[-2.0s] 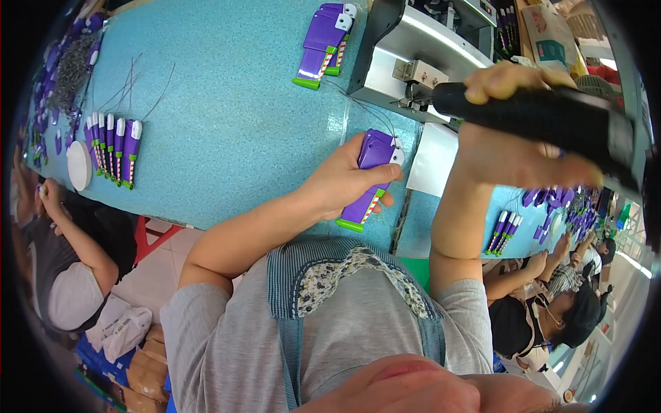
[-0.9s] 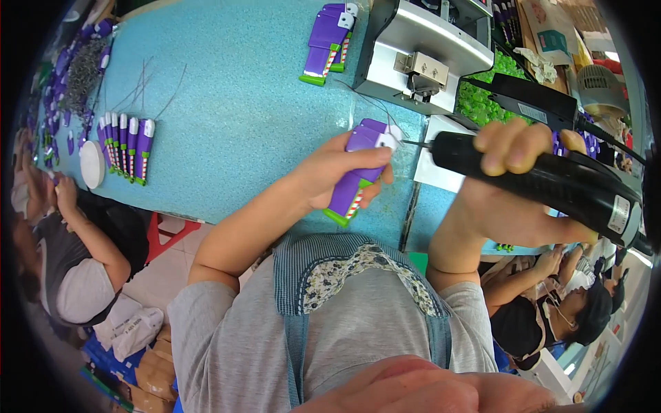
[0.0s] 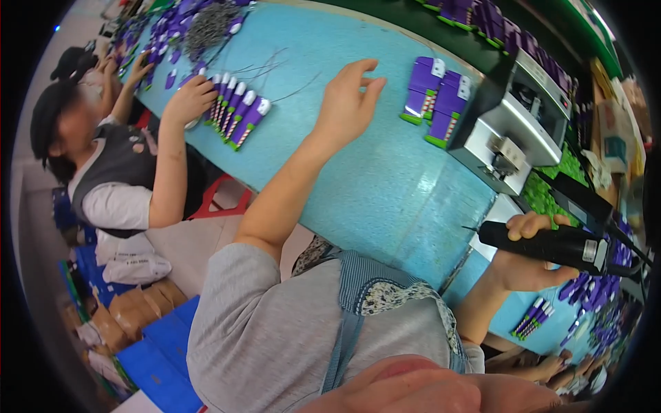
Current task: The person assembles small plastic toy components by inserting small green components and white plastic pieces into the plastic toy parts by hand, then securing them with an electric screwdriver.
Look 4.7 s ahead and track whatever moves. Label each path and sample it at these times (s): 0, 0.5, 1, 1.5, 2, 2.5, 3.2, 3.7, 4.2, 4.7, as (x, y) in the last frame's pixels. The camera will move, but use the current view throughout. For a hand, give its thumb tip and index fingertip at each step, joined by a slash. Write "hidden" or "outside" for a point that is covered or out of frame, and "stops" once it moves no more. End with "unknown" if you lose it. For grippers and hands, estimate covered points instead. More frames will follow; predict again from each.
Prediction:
black electric screwdriver: (544, 245) (532, 237) (534, 237) (496, 212) (540, 221) (569, 214) (547, 229) (584, 181) (551, 240) (552, 238)
pair of purple toy wings: (244, 121) (267, 116) (330, 148) (402, 208) (400, 177) (434, 214) (438, 217) (442, 213) stops
left hand: (384, 82)/(372, 63) (279, 123)/(263, 107) (340, 130)/(310, 100) (403, 216)/(427, 186) (411, 168)/(413, 151) (458, 210)/(457, 188) (463, 215)/(462, 196) (467, 205)/(461, 201) (460, 217)/(457, 193) (462, 216)/(461, 192)
right hand: (576, 276)/(562, 210) (569, 270)/(547, 202) (568, 270)/(545, 203) (427, 238)/(479, 178) (502, 227)/(528, 176) (590, 288)/(579, 172) (559, 308)/(553, 188) (611, 251)/(593, 140) (572, 308)/(560, 197) (574, 315)/(565, 195)

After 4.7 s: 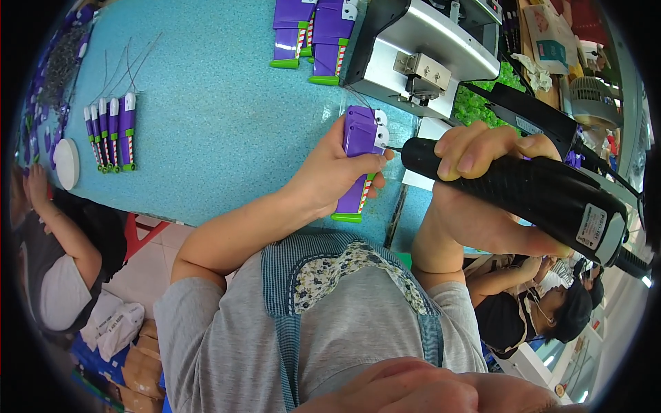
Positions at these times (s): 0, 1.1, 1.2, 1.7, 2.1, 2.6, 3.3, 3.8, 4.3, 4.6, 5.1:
black electric screwdriver: (518, 189) (530, 151) (523, 173) (509, 160) (537, 130) (506, 185) (531, 189) (455, 158) (492, 157) (483, 167) (476, 163)
pair of purple toy wings: (360, 163) (368, 170) (368, 173) (370, 179) (366, 174) (367, 175) (339, 174) (346, 185) (247, 17) (253, 18) (253, 18)
pair of purple toy wings: (122, 132) (122, 132) (122, 132) (122, 132) (122, 132) (122, 132) (122, 132) (122, 132) (122, 132) (122, 132) (147, 111)
left hand: (386, 162)/(375, 131) (393, 171)/(386, 137) (398, 175)/(388, 143) (397, 181)/(389, 146) (393, 174)/(386, 143) (398, 173)/(389, 147) (341, 168)/(376, 156) (341, 187)/(377, 180) outside/(243, 2) (214, 27)/(200, 15) (152, 103)/(136, 103)
right hand: (557, 272)/(536, 138) (574, 232)/(555, 102) (566, 255)/(543, 123) (554, 236)/(512, 104) (573, 218)/(543, 78) (549, 270)/(513, 127) (564, 251)/(552, 132) (365, 180)/(423, 116) (450, 167)/(469, 110) (473, 176)/(481, 111) (461, 173)/(469, 107)

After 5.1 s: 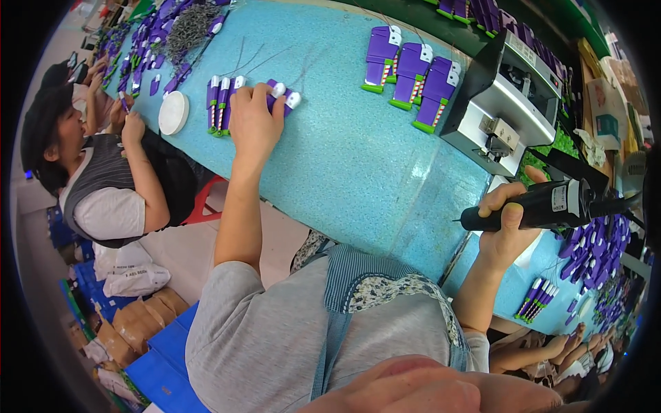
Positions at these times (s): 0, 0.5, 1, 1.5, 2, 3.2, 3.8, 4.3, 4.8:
black electric screwdriver: (527, 208) (569, 202) (570, 193) (545, 217) (574, 173) (574, 162) (544, 202) (574, 174) (545, 210)
pair of purple toy wings: (278, 103) (289, 130) (428, 204) (433, 210) (435, 202) (441, 204) (442, 219) stops
left hand: (282, 99)/(268, 93) (307, 138)/(297, 107) (454, 196)/(452, 177) (458, 206)/(457, 188) (459, 192)/(456, 177) (461, 205)/(462, 178) (464, 223)/(466, 196) (468, 213)/(466, 196) (469, 214)/(465, 200)
right hand: (514, 207)/(529, 166) (594, 244)/(566, 154) (602, 259)/(576, 151) (567, 294)/(556, 178) (613, 251)/(593, 135) (614, 231)/(583, 123) (575, 274)/(554, 157) (609, 248)/(588, 134) (576, 285)/(550, 164)

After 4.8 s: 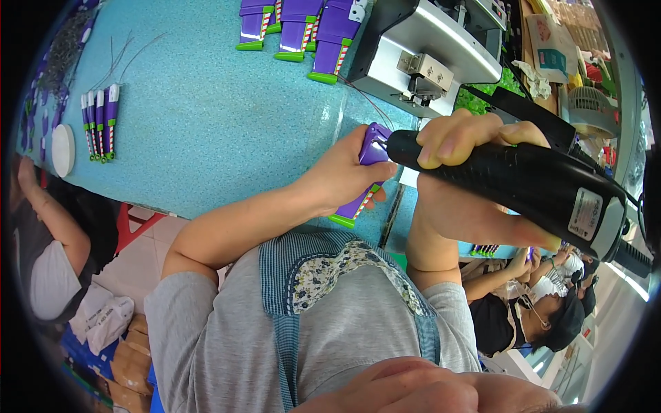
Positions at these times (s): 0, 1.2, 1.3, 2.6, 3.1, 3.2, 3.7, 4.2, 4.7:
black electric screwdriver: (508, 179) (505, 184) (501, 181) (548, 115) (512, 179) (510, 182) (523, 148) (522, 179) (508, 171)
pair of purple toy wings: (365, 174) (326, 40) stops
pair of purple toy wings: (107, 123) (107, 123) (107, 123) (274, 143) (348, 172) (350, 172) (352, 164) stops
left hand: (398, 169)/(389, 150) (317, 2)/outside (261, 9)/outside (303, 140)/(291, 114) (379, 164)/(373, 135) (381, 166)/(374, 137) (383, 155)/(377, 134) (379, 160)/(372, 129) (381, 154)/(371, 125)
right hand: (551, 264)/(517, 120) (545, 228)/(522, 145) (545, 221)/(520, 142) (572, 204)/(552, 69) (550, 258)/(523, 128) (544, 263)/(518, 131) (566, 233)/(539, 99) (563, 248)/(537, 126) (553, 249)/(518, 115)

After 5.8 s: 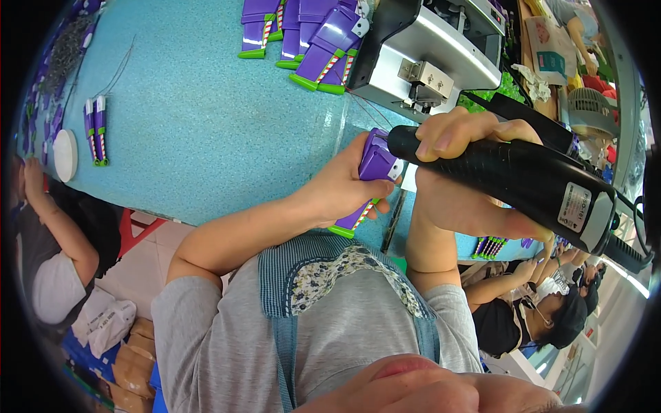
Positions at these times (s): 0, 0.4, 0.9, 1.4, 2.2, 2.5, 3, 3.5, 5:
black electric screwdriver: (504, 173) (505, 174) (543, 142) (513, 182) (510, 194) (512, 198) (510, 200) (501, 190) (545, 140)
pair of purple toy wings: (368, 183) (367, 182) (370, 175) (368, 176) (370, 179) (367, 180) (321, 148) (270, 11) (281, 19)
pair of purple toy wings: (96, 131) (96, 131) (96, 131) (96, 131) (96, 131) (96, 131) (96, 131) (96, 131) (340, 173)
left hand: (396, 188)/(390, 149) (395, 190)/(389, 153) (398, 175)/(391, 150) (397, 174)/(388, 156) (399, 178)/(390, 157) (397, 181)/(387, 159) (304, 96)/(337, 120) outside (361, 162)/(355, 134)
right hand: (539, 256)/(512, 121) (543, 256)/(521, 115) (586, 222)/(564, 90) (551, 265)/(530, 133) (548, 274)/(526, 140) (549, 270)/(533, 150) (546, 246)/(535, 164) (539, 224)/(514, 156) (570, 214)/(549, 94)

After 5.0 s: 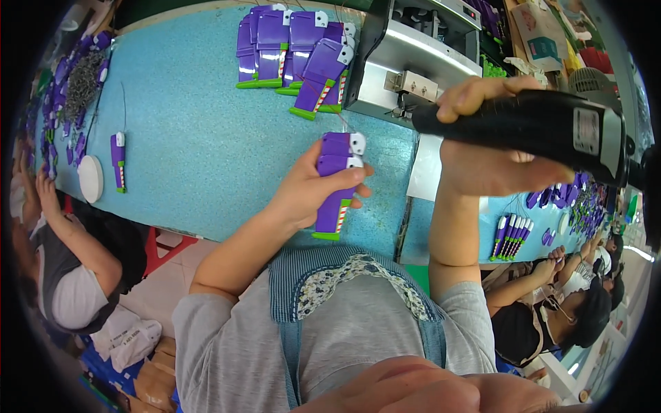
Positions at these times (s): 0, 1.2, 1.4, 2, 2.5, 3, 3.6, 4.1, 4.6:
black electric screwdriver: (525, 124) (510, 135) (492, 179) (516, 122) (485, 158) (513, 136) (487, 174) (484, 161) (527, 145)
pair of purple toy wings: (338, 185) (355, 179) (357, 178) (357, 179) (366, 193) (372, 189) stops
left hand: (359, 173)/(354, 148) (382, 173)/(374, 151) (381, 175)/(372, 148) (381, 175)/(373, 147) (397, 195)/(390, 164) (402, 185)/(395, 163) (399, 180)/(390, 165) stops
right hand: (566, 196)/(518, 75) (572, 205)/(516, 80) (547, 250)/(489, 133) (589, 197)/(532, 65) (543, 231)/(475, 108) (581, 210)/(516, 81) (539, 248)/(476, 116) (551, 237)/(485, 92) (587, 228)/(552, 103)

